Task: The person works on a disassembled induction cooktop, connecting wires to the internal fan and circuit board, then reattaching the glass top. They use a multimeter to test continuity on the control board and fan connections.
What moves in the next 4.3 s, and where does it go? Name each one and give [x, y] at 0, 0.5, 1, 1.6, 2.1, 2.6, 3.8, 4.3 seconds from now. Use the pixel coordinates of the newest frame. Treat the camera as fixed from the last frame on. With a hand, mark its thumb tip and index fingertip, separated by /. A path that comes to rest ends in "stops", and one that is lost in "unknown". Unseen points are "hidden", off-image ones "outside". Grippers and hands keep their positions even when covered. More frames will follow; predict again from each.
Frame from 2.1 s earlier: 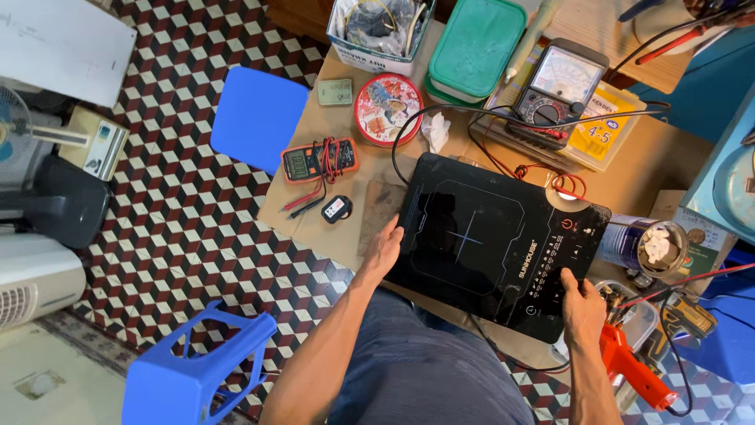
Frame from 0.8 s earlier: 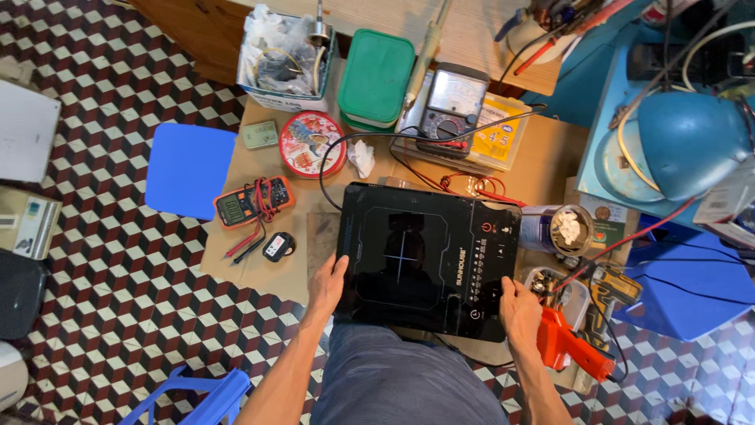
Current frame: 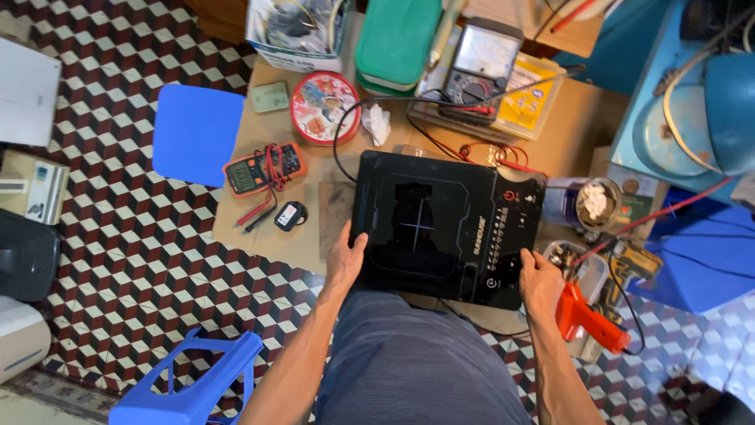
black glass cooktop top panel: [446, 229] [444, 217] [437, 220] [431, 209] [432, 210] [432, 207] [437, 214] [437, 213]
left hand: [365, 235]/[353, 219] [353, 250]/[354, 253] [342, 237]/[340, 247] [349, 255]/[327, 233] [350, 263]/[330, 243] [347, 250]/[330, 230] [358, 204]/[338, 196] [361, 193]/[348, 190]
right hand: [527, 252]/[534, 253] [520, 279]/[527, 271] [521, 248]/[518, 263] [487, 304]/[521, 266] [490, 297]/[521, 268] [505, 282]/[496, 275] [518, 242]/[520, 241] [522, 243]/[518, 238]

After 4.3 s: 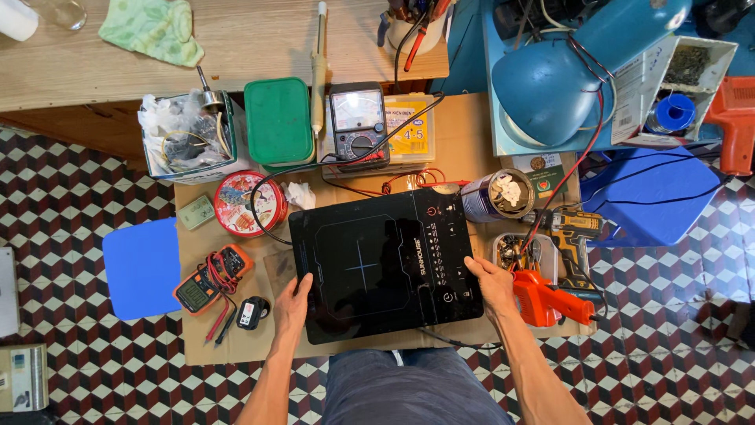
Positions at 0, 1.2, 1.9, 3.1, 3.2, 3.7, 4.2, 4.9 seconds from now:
black glass cooktop top panel: [385, 264] [386, 269] [368, 274] [335, 275] [322, 252] [306, 263] [323, 283] [342, 286]
left hand: [309, 276]/[300, 275] [311, 260]/[301, 263] [221, 271]/[235, 266] [235, 307]/[255, 304] [235, 313]/[263, 318] [282, 359]/[315, 356] [336, 375]/[372, 363] [366, 366]/[390, 357]
right hand: [467, 260]/[464, 256] [457, 256]/[465, 248] [495, 258]/[479, 260] [444, 186]/[430, 202] [425, 158]/[430, 201] [352, 158]/[354, 161] [303, 195]/[306, 189] [301, 210]/[308, 210]

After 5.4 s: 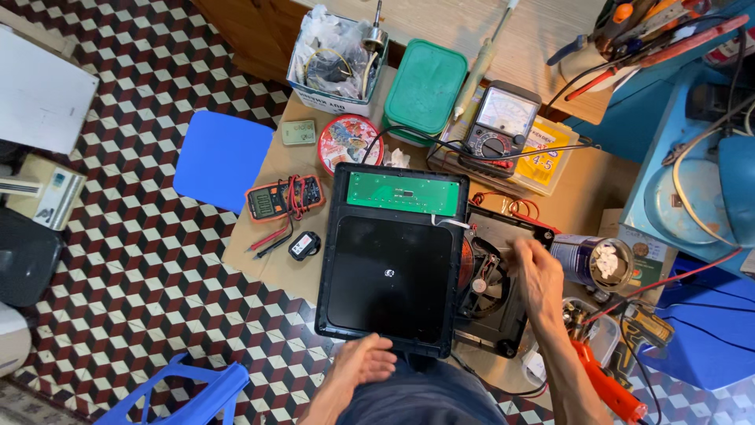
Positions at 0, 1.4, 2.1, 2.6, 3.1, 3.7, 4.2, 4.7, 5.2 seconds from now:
left hand: [370, 335]/[383, 345] [333, 276]/[334, 288] [332, 276]/[335, 288] [331, 277]/[333, 289] [333, 278]/[334, 290] [334, 278]/[334, 286] [328, 273]/[331, 280] [321, 265]/[324, 276] [324, 262]/[323, 289]
right hand: [520, 239]/[507, 250] [472, 282]/[467, 285] [470, 281]/[466, 283] [469, 282]/[466, 283] [469, 286]/[465, 287] [469, 291]/[466, 291] [467, 292]/[465, 291] [457, 295]/[455, 298] [459, 288]/[456, 290]

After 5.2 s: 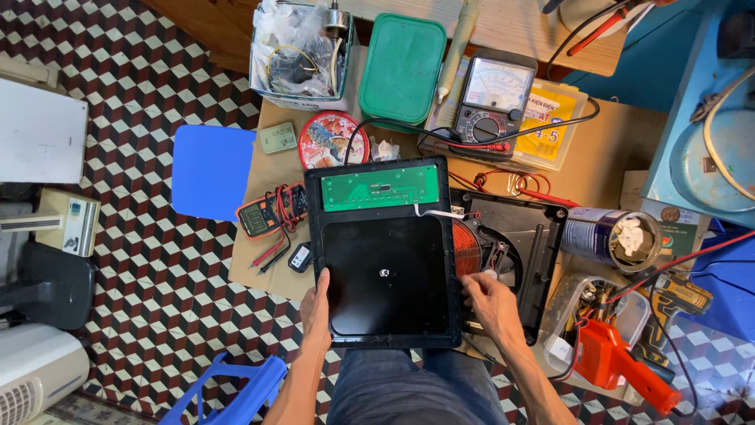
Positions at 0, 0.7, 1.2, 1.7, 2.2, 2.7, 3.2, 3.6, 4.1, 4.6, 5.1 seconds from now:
black glass cooktop top panel: [383, 254] [379, 262] [370, 271] [371, 270] [367, 272] [383, 239] stops
white ribbon cable: [438, 213] [437, 216] [442, 209] [442, 207] [441, 200] [442, 204] [455, 223] stops
left hand: [323, 272]/[329, 297] [326, 279]/[325, 303] [320, 283]/[315, 306] [321, 279]/[317, 308] [319, 282]/[306, 306] [395, 241]/[379, 219] [451, 236]/[450, 228] [450, 237]/[449, 229] [449, 242]/[447, 237] stops
right hand: [466, 278]/[465, 278] [460, 237]/[465, 221] [457, 234]/[462, 222] [458, 234]/[462, 223] [463, 231]/[465, 221] [463, 235]/[464, 225] [465, 222]/[469, 240] [462, 225]/[457, 230] [461, 224]/[456, 231] [461, 233]/[458, 240] [467, 225]/[460, 230]

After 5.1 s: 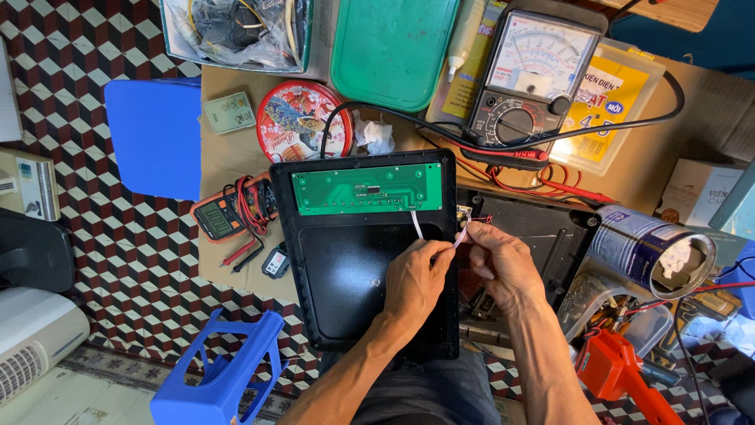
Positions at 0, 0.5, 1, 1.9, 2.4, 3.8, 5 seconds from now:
white ribbon cable: [457, 243] [454, 243] [453, 243] [444, 246] stops
left hand: [451, 250]/[447, 249] [449, 250]/[445, 250] [452, 250]/[444, 244] [430, 247]/[428, 239] [422, 247]/[424, 241] [417, 232]/[424, 232] [416, 217]/[420, 220]

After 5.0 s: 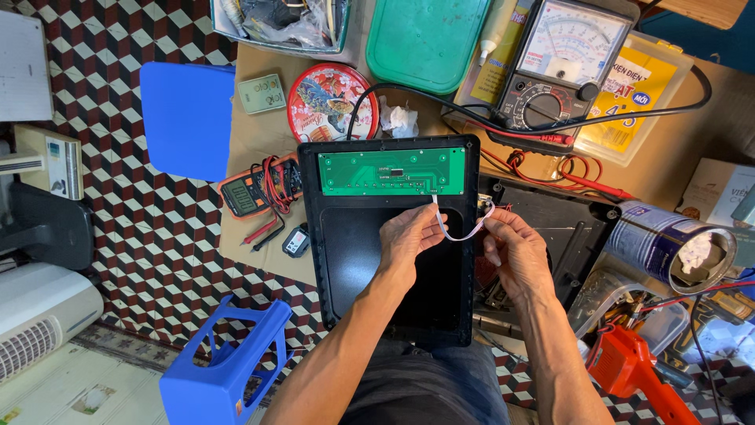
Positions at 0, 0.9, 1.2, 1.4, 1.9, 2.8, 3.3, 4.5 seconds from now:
red multimeter test probe: [602, 188] [602, 188] [602, 188] [602, 188] [602, 188] hidden hidden [571, 330]
left hand: [434, 206]/[437, 210] [433, 207]/[437, 211] [433, 206]/[435, 211] [432, 206]/[435, 212] [430, 203]/[433, 206] [437, 199]/[438, 197] stops
right hand: [492, 221]/[489, 217] [493, 220]/[489, 219] [491, 222]/[487, 220] [491, 221]/[486, 219] [489, 220]/[485, 220] [578, 176]/[593, 157] [563, 167]/[571, 159] [659, 284]/[635, 266]

